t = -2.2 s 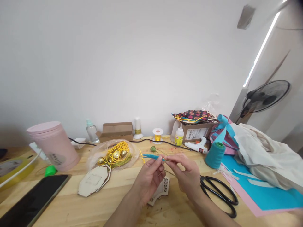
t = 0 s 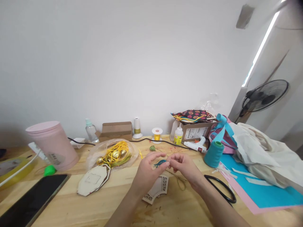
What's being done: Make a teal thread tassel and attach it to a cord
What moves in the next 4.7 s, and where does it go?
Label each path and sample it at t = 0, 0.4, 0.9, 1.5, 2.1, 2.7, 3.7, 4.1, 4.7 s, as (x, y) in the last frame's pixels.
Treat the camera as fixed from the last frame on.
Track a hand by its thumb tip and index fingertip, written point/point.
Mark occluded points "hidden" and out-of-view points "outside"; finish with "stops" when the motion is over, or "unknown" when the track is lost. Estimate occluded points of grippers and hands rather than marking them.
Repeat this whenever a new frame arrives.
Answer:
teal thread tassel: (160, 163) (163, 164) (165, 170) (168, 167) (166, 170) (174, 160) (168, 171) (174, 161) (167, 171)
left hand: (166, 161)/(166, 154) (166, 159)/(165, 155) (169, 162)/(172, 164) (167, 172)/(170, 173) (169, 163)/(171, 165) (161, 159)/(165, 158) (168, 171)/(168, 170) (158, 163)/(162, 165) (169, 165)/(167, 158)
right hand: (166, 159)/(168, 165) (168, 153)/(168, 155) (167, 158)/(169, 166) (173, 152)/(174, 159) (169, 155)/(171, 161) (179, 146)/(181, 153) (167, 158)/(171, 163) (178, 148)/(180, 156) (168, 156)/(172, 161)

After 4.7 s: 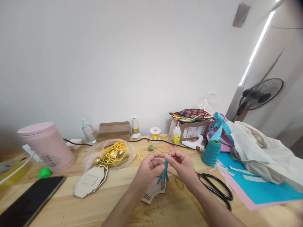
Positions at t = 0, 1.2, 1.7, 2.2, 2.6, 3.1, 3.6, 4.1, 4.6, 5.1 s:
teal thread tassel: (165, 171) (168, 162) (170, 161) (168, 169) (167, 170) (170, 163) (165, 167) (169, 166) (169, 167) (169, 163)
left hand: (167, 165)/(165, 157) (157, 155)/(160, 154) (167, 169)/(165, 180) (168, 163)/(168, 169) (168, 172)/(172, 172) (163, 159)/(166, 157) (164, 172)/(169, 175) (167, 164)/(168, 161) (168, 169)/(169, 168) (163, 162)/(167, 159)
right hand: (166, 155)/(169, 161) (171, 151)/(175, 157) (177, 146)/(177, 151) (167, 155)/(170, 161) (168, 154)/(171, 160) (173, 149)/(175, 156) (169, 154)/(171, 160) (170, 152)/(173, 158) (170, 152)/(172, 158) (172, 150)/(174, 157)

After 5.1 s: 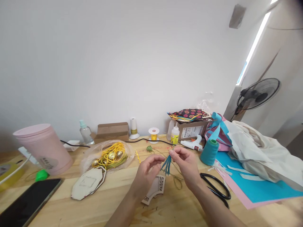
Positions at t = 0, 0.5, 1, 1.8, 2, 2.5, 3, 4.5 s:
left hand: (161, 163)/(165, 160) (168, 167)/(167, 164) (157, 164)/(159, 162) (165, 165)/(167, 163) (165, 166)/(167, 165) (161, 170)/(162, 171) (168, 166)/(170, 167) (165, 163)/(169, 167)
right hand: (170, 151)/(172, 157) (168, 154)/(171, 159) (171, 150)/(174, 157) (167, 154)/(170, 159) (167, 155)/(169, 159) (167, 154)/(170, 159) (169, 153)/(171, 158) (166, 154)/(166, 160)

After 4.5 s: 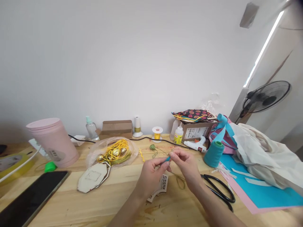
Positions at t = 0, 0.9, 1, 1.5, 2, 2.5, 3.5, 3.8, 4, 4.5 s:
teal thread tassel: (167, 161) (174, 156) (173, 154) (159, 149) (155, 158) (155, 162) (174, 168) (181, 169) (193, 177) (206, 189)
large black scissors: (213, 187) (213, 187) (213, 187) (213, 187) (213, 187) (211, 185) (222, 199) (224, 201) (222, 206) (247, 226)
left hand: (170, 162)/(173, 166) (166, 161)/(169, 171) (164, 160)/(164, 168) (162, 157)/(166, 157) (157, 155)/(157, 154) (160, 156)/(160, 156) (177, 167)/(176, 175) (184, 170)/(184, 180) (197, 177)/(196, 191) (214, 191)/(216, 206)
right hand: (170, 152)/(170, 159) (180, 145)/(180, 150) (184, 143)/(182, 146) (162, 165)/(158, 165) (158, 176)/(155, 176) (198, 173)/(193, 166) (213, 201)/(202, 185) (214, 211)/(202, 194) outside/(203, 196) outside/(216, 210)

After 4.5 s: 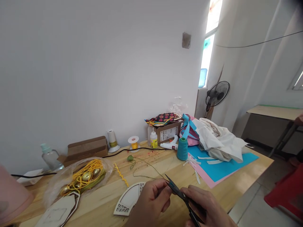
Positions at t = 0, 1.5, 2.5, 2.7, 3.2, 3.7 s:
teal thread tassel: (169, 184) (157, 187) (156, 185) (157, 185) (157, 182) (137, 179)
large black scissors: (187, 202) (202, 199) (177, 201) (176, 200) (182, 199) (202, 184)
left hand: (173, 184)/(177, 196) (161, 187)/(164, 187) (161, 184)/(165, 195) (161, 184)/(165, 195) (158, 180)/(162, 190) (142, 178)/(141, 188)
right hand: (184, 224)/(179, 199) (200, 208)/(192, 184) (172, 215)/(172, 205) (172, 214)/(174, 209) (178, 207)/(172, 196) (201, 181)/(192, 168)

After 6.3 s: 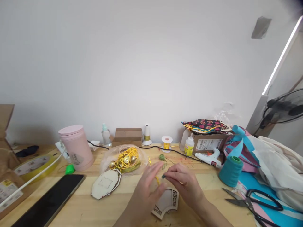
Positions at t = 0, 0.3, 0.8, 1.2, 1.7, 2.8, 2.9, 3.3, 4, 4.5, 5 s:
teal thread tassel: (163, 177) (162, 180) (158, 197) (170, 186) (208, 191) (207, 173) (219, 178) (210, 164) (200, 163) (225, 155) (225, 152)
left hand: (162, 183)/(160, 164) (166, 183)/(171, 177) (165, 180)/(168, 191) (171, 188)/(174, 198) (154, 169)/(156, 167) (160, 200)/(167, 175) (160, 198)/(166, 174) (161, 199)/(166, 177) (166, 189)/(169, 177) (206, 178)/(200, 167) (210, 187)/(208, 181)
right hand: (168, 176)/(163, 175) (167, 178)/(163, 170) (166, 177)/(166, 162) (171, 171)/(172, 161) (198, 174)/(195, 167) (209, 161)/(207, 150) (218, 158)/(216, 147) (204, 149)/(199, 138) (204, 152)/(202, 140) (235, 146)/(243, 134) (227, 146)/(230, 136)

